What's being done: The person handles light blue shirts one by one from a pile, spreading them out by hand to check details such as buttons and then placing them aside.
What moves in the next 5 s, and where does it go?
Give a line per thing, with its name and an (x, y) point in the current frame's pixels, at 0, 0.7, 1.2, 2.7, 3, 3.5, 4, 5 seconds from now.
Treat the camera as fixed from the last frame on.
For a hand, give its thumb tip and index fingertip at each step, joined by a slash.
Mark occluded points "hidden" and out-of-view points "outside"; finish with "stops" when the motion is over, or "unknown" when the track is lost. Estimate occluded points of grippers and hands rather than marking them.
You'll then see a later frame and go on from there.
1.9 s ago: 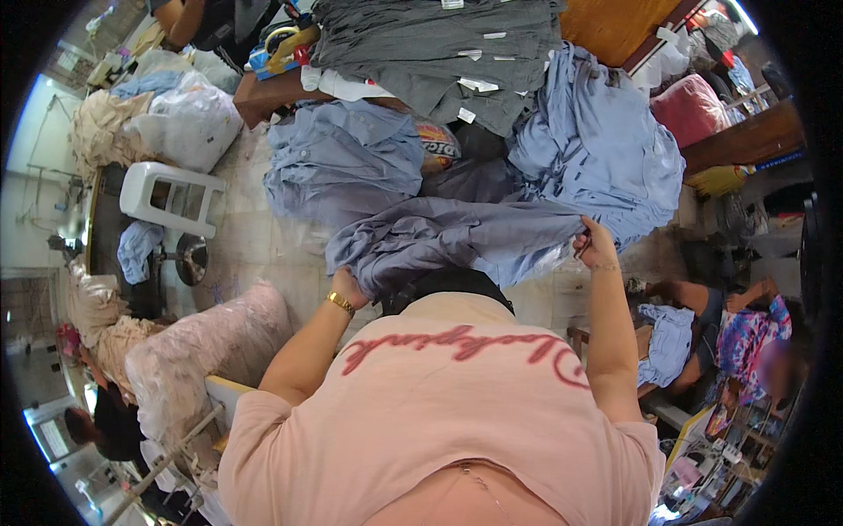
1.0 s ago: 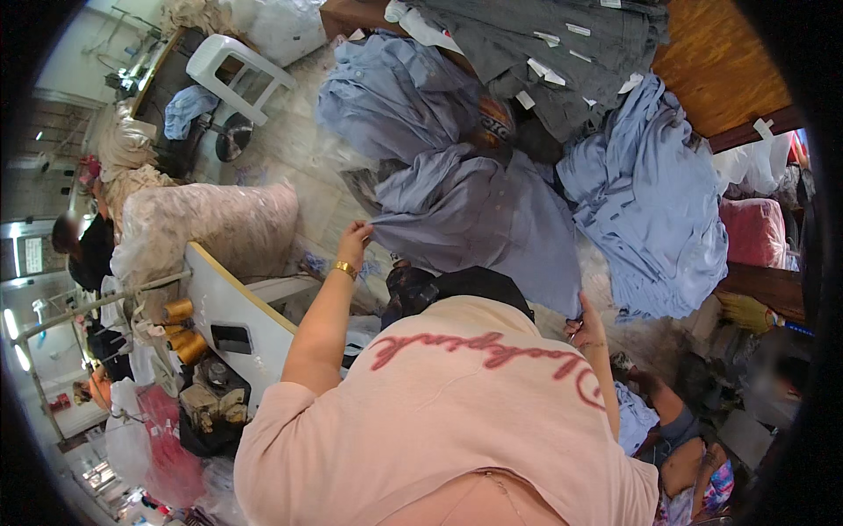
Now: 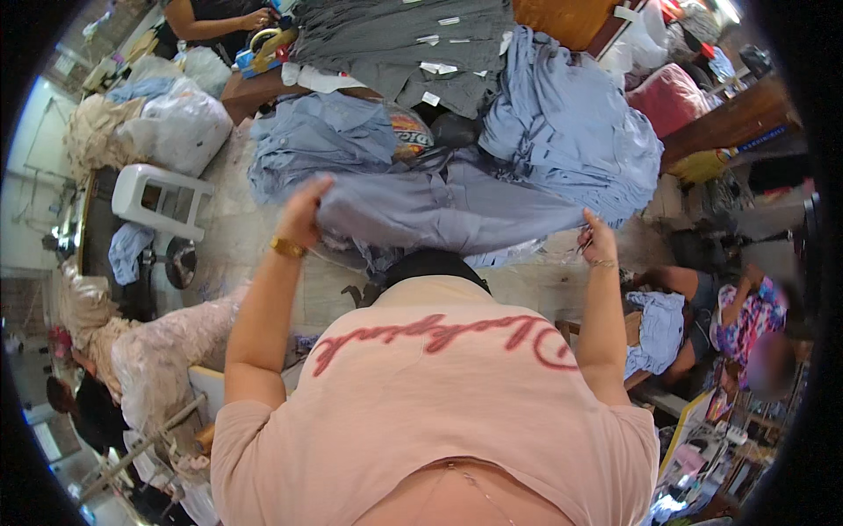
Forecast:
light blue button-up shirt: (450, 213) (318, 146) (442, 107) (423, 205) (416, 212) (419, 205) (419, 205) (413, 208)
small metal thread snips: (584, 241) (520, 255) hidden hidden hidden (446, 250) (437, 247) (512, 279)
left hand: (324, 176)/(339, 181) outside (237, 35)/(236, 40) (308, 247)/(316, 236) (352, 240)/(357, 229) (425, 246)/(420, 243) (429, 250)/(423, 248) (309, 256)/(308, 252)
right hand: (587, 209)/(590, 218) (537, 219)/(536, 229) (676, 151)/(680, 155) (545, 248)/(549, 249) (515, 273)/(519, 264) (445, 257)/(452, 249) (440, 253)/(445, 247) (515, 262)/(515, 268)

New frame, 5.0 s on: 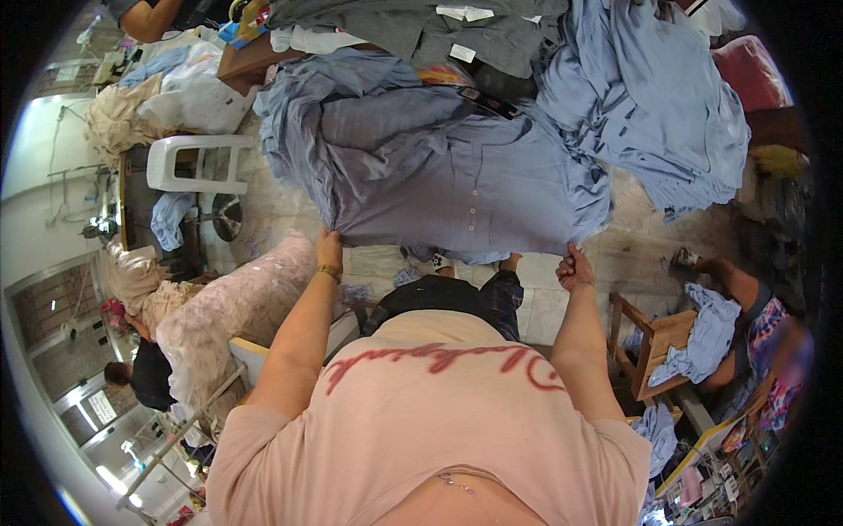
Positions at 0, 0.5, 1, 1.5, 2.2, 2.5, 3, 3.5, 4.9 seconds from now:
light blue button-up shirt: (454, 178) (450, 191) (99, 193) (138, 150) (337, 128) stops
light blue button-up shirt: (489, 183) (489, 183) (489, 183) (489, 183) (489, 183) (493, 183) (462, 157) (482, 146) hidden
small metal thread snips: (566, 264) (566, 235) hidden (558, 224) (559, 270) (553, 264) (617, 142) outside hidden
left hand: (338, 233)/(337, 227) (357, 226)/(364, 213) (78, 246)/(79, 180) (63, 157)/(66, 147) (385, 145)/(393, 141) (450, 170)/(437, 162) (376, 2)/(349, 19) unknown
right hand: (572, 244)/(571, 252) (602, 214)/(622, 195) unknown

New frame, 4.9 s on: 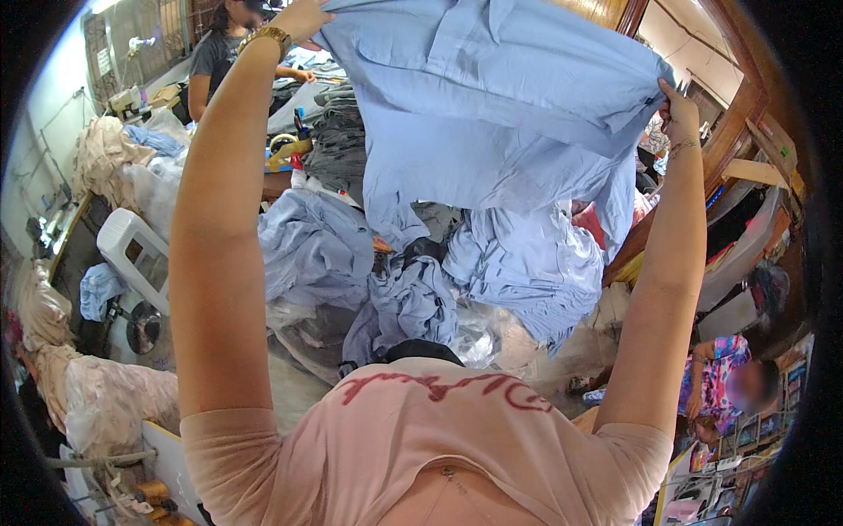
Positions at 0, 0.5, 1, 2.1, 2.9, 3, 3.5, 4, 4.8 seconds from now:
light blue button-up shirt: (487, 105) (442, 107) (358, 200) (344, 273) (378, 244) (375, 266) (384, 320) (386, 303) (407, 316)
small metal thread snips: hidden (636, 93) (497, 234) (520, 313) (530, 274) (522, 295) (487, 376) hidden hidden
left hand: (322, 21)/(327, 16) outside (265, 102)/(301, 106) (205, 155)/(214, 174) (247, 233)/(254, 244) (265, 275)/(272, 284) (284, 346)/(285, 358) (289, 280)/(291, 275) (311, 348)/(318, 345)
right hand: (659, 78)/(666, 94) (644, 64)/(642, 67) (495, 199)/(485, 199) (530, 279)/(530, 286) (521, 261)/(522, 269) (499, 292)/(501, 302) (489, 355)/(488, 355) (500, 315)/(498, 318) (502, 356)/(500, 355)

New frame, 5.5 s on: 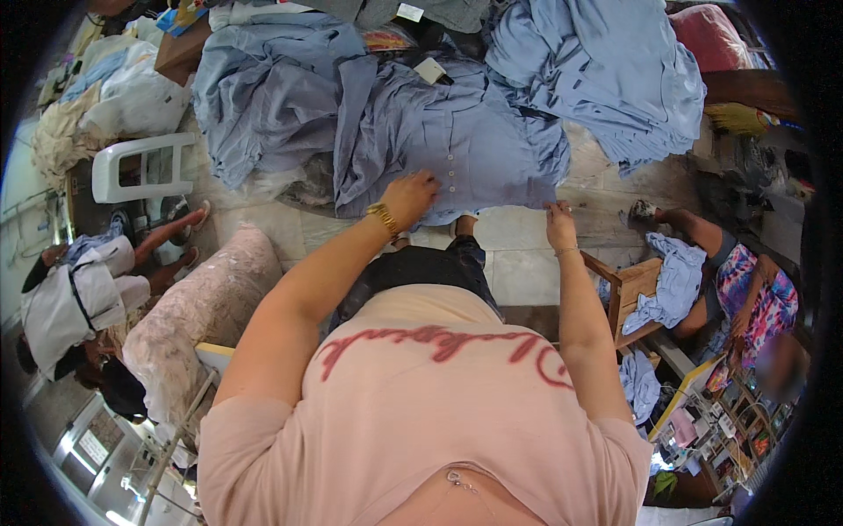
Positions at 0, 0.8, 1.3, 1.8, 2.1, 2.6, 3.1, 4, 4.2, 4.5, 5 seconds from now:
light blue button-up shirt: (441, 142) (441, 134) (441, 134) (435, 147) (434, 143) (438, 141) (455, 136) (274, 92) (278, 103) stops
light blue button-up shirt: (439, 146) (439, 146) (439, 146) (439, 146) (439, 146) (439, 146) (439, 146) (439, 146) (439, 146) (435, 143) (477, 86)
small metal thread snips: hidden (468, 196) (454, 192) (508, 223) (512, 208) (505, 219) hidden hidden hidden hidden (604, 4)
left hand: (431, 199)/(434, 192) (437, 194)/(435, 188) (438, 190)/(436, 185) (311, 195)/(314, 205) (324, 231)/(324, 229) (446, 224)/(457, 221) (409, 186)/(400, 147) (282, 47)/(278, 22) (323, 96)/(319, 77) (372, 134)/(373, 116) (497, 125)/(455, 85)
right hand: (551, 214)/(546, 203) (468, 203)/(470, 192) (459, 199)/(465, 191) (522, 197)/(516, 208) (520, 188)/(515, 197) (511, 195)/(512, 203) (488, 200)/(492, 205) (523, 209)/(519, 206) (514, 170)/(518, 161) (507, 144)/(510, 145) outside

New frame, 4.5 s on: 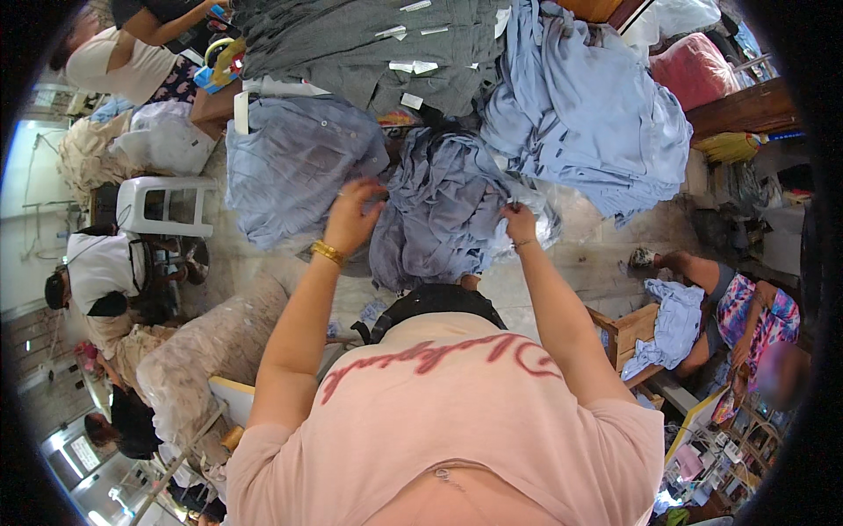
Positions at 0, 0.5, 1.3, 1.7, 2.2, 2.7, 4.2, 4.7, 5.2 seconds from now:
light blue button-up shirt: (441, 208) (477, 166) (294, 103) (368, 190) (366, 175) (493, 174) (411, 212) (453, 221) (453, 221)
small metal thread snips: hidden (566, 90) (613, 65) (648, 48) hidden hidden hidden (480, 205) (495, 232)
left hand: (382, 206)/(383, 191) (491, 195)/(455, 158) outside (220, 169)/(242, 142) (175, 153)/(168, 147) (418, 204)/(429, 169) (259, 176)/(258, 162) (402, 220)/(418, 200) (448, 224)/(449, 220)
right hand: (503, 210)/(506, 210) (532, 77)/(530, 80) (401, 89)/(385, 42) (611, 18)/(602, 28) (721, 50)/(721, 47) unknown

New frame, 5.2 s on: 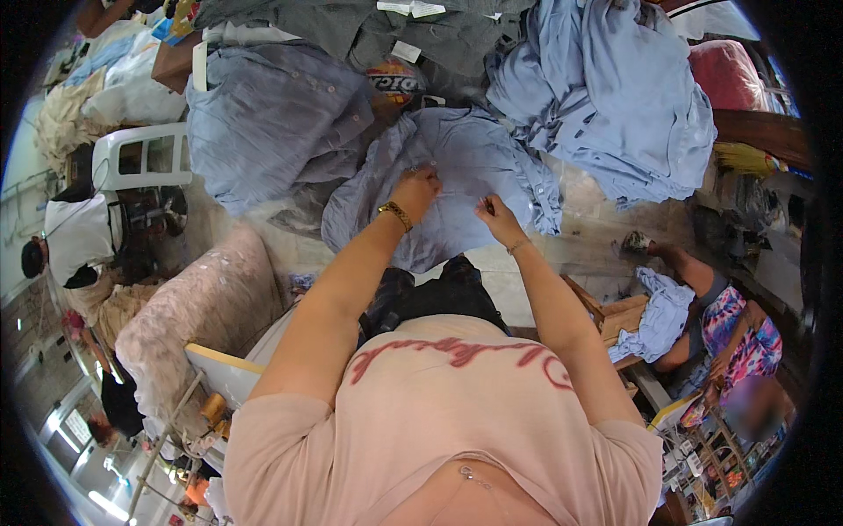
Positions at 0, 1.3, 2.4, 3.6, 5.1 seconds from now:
light blue button-up shirt: (448, 187) (448, 187) (448, 187) (434, 192) (318, 244)
small metal thread snips: (489, 205) (450, 209) (451, 201) (531, 224) hidden
left hand: (437, 193)/(438, 188) (436, 184)/(435, 176) (405, 137)/(402, 132) (330, 239)/(339, 237) (141, 304)/(132, 288)
right hand: (476, 209)/(483, 205) (443, 218)/(453, 210) (446, 203)/(455, 202) (526, 200)/(527, 206) (623, 180)/(628, 184)

